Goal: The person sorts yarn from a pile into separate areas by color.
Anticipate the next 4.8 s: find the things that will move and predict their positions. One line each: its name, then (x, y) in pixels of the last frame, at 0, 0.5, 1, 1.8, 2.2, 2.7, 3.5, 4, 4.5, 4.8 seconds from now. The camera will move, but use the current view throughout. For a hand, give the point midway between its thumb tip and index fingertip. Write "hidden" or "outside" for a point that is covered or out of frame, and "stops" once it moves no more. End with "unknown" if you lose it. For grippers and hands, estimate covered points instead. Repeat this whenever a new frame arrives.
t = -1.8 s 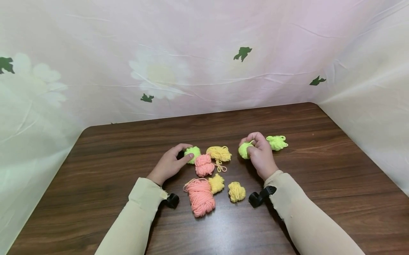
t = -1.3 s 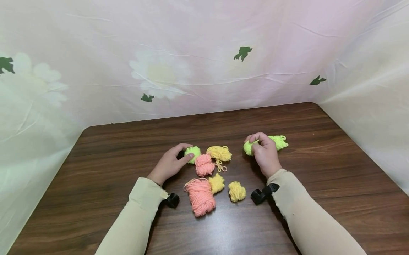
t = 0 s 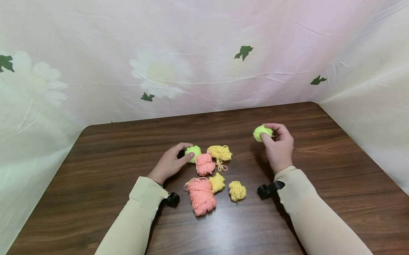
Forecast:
neon green yarn ball: (262, 134) (266, 128) (269, 126) (273, 125) (277, 125) (280, 124) (284, 125) (288, 127) (290, 129) (289, 131)
right hand: (267, 129) (272, 125) (275, 123) (280, 122) (283, 121) (287, 120) (291, 121) (295, 122) (298, 125) (298, 127)

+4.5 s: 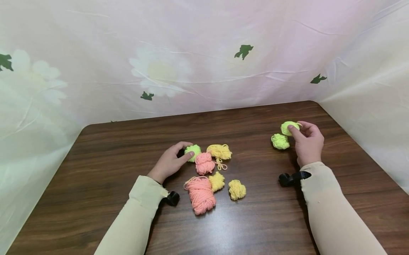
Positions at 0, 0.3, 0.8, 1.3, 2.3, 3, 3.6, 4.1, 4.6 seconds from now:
neon green yarn ball: (193, 152) (193, 152) (193, 152) (193, 153) (194, 149) (205, 146) (220, 146) (233, 145) (246, 143)
left hand: (196, 149) (196, 149) (196, 150) (198, 154) (198, 150) (208, 147) (225, 146) (237, 145) (251, 143)

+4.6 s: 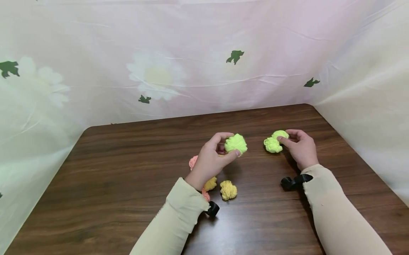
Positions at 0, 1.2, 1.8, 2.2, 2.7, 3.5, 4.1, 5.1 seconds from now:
neon green yarn ball: (236, 145) (252, 147) (253, 150) (254, 154) (255, 156) (255, 157) (256, 158) (260, 158)
left hand: (240, 145) (257, 147) (258, 150) (259, 153) (260, 155) stops

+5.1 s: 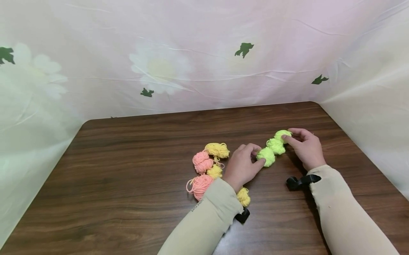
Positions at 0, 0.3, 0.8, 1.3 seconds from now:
left hand: (267, 156) (268, 152) (267, 146) unknown

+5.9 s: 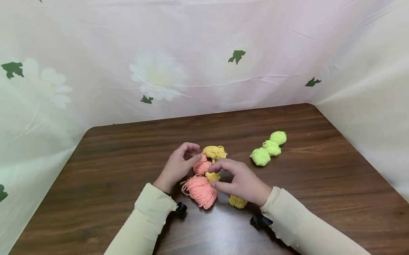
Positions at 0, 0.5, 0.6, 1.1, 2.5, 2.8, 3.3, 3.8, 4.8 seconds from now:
small pink yarn ball: (202, 165) (202, 165) (201, 165) (200, 166) (196, 165) (196, 164) (196, 164) (193, 164) (182, 163)
large pink yarn skein: (201, 191) (200, 192) (200, 192) (197, 200) (203, 191) stops
left hand: (203, 153) (206, 159) (207, 160) (208, 167) (204, 166) (202, 164) (201, 166) (198, 166) (186, 163)
right hand: (212, 181) (207, 192) (206, 193) (204, 207) (215, 196) stops

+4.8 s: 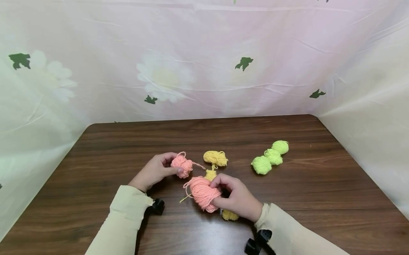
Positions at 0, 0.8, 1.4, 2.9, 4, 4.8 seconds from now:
small pink yarn ball: (182, 166) (167, 157) (161, 153) (151, 150) (153, 158) (152, 158)
left hand: (186, 165) (170, 155) (164, 152) (150, 152) (150, 158) (150, 158)

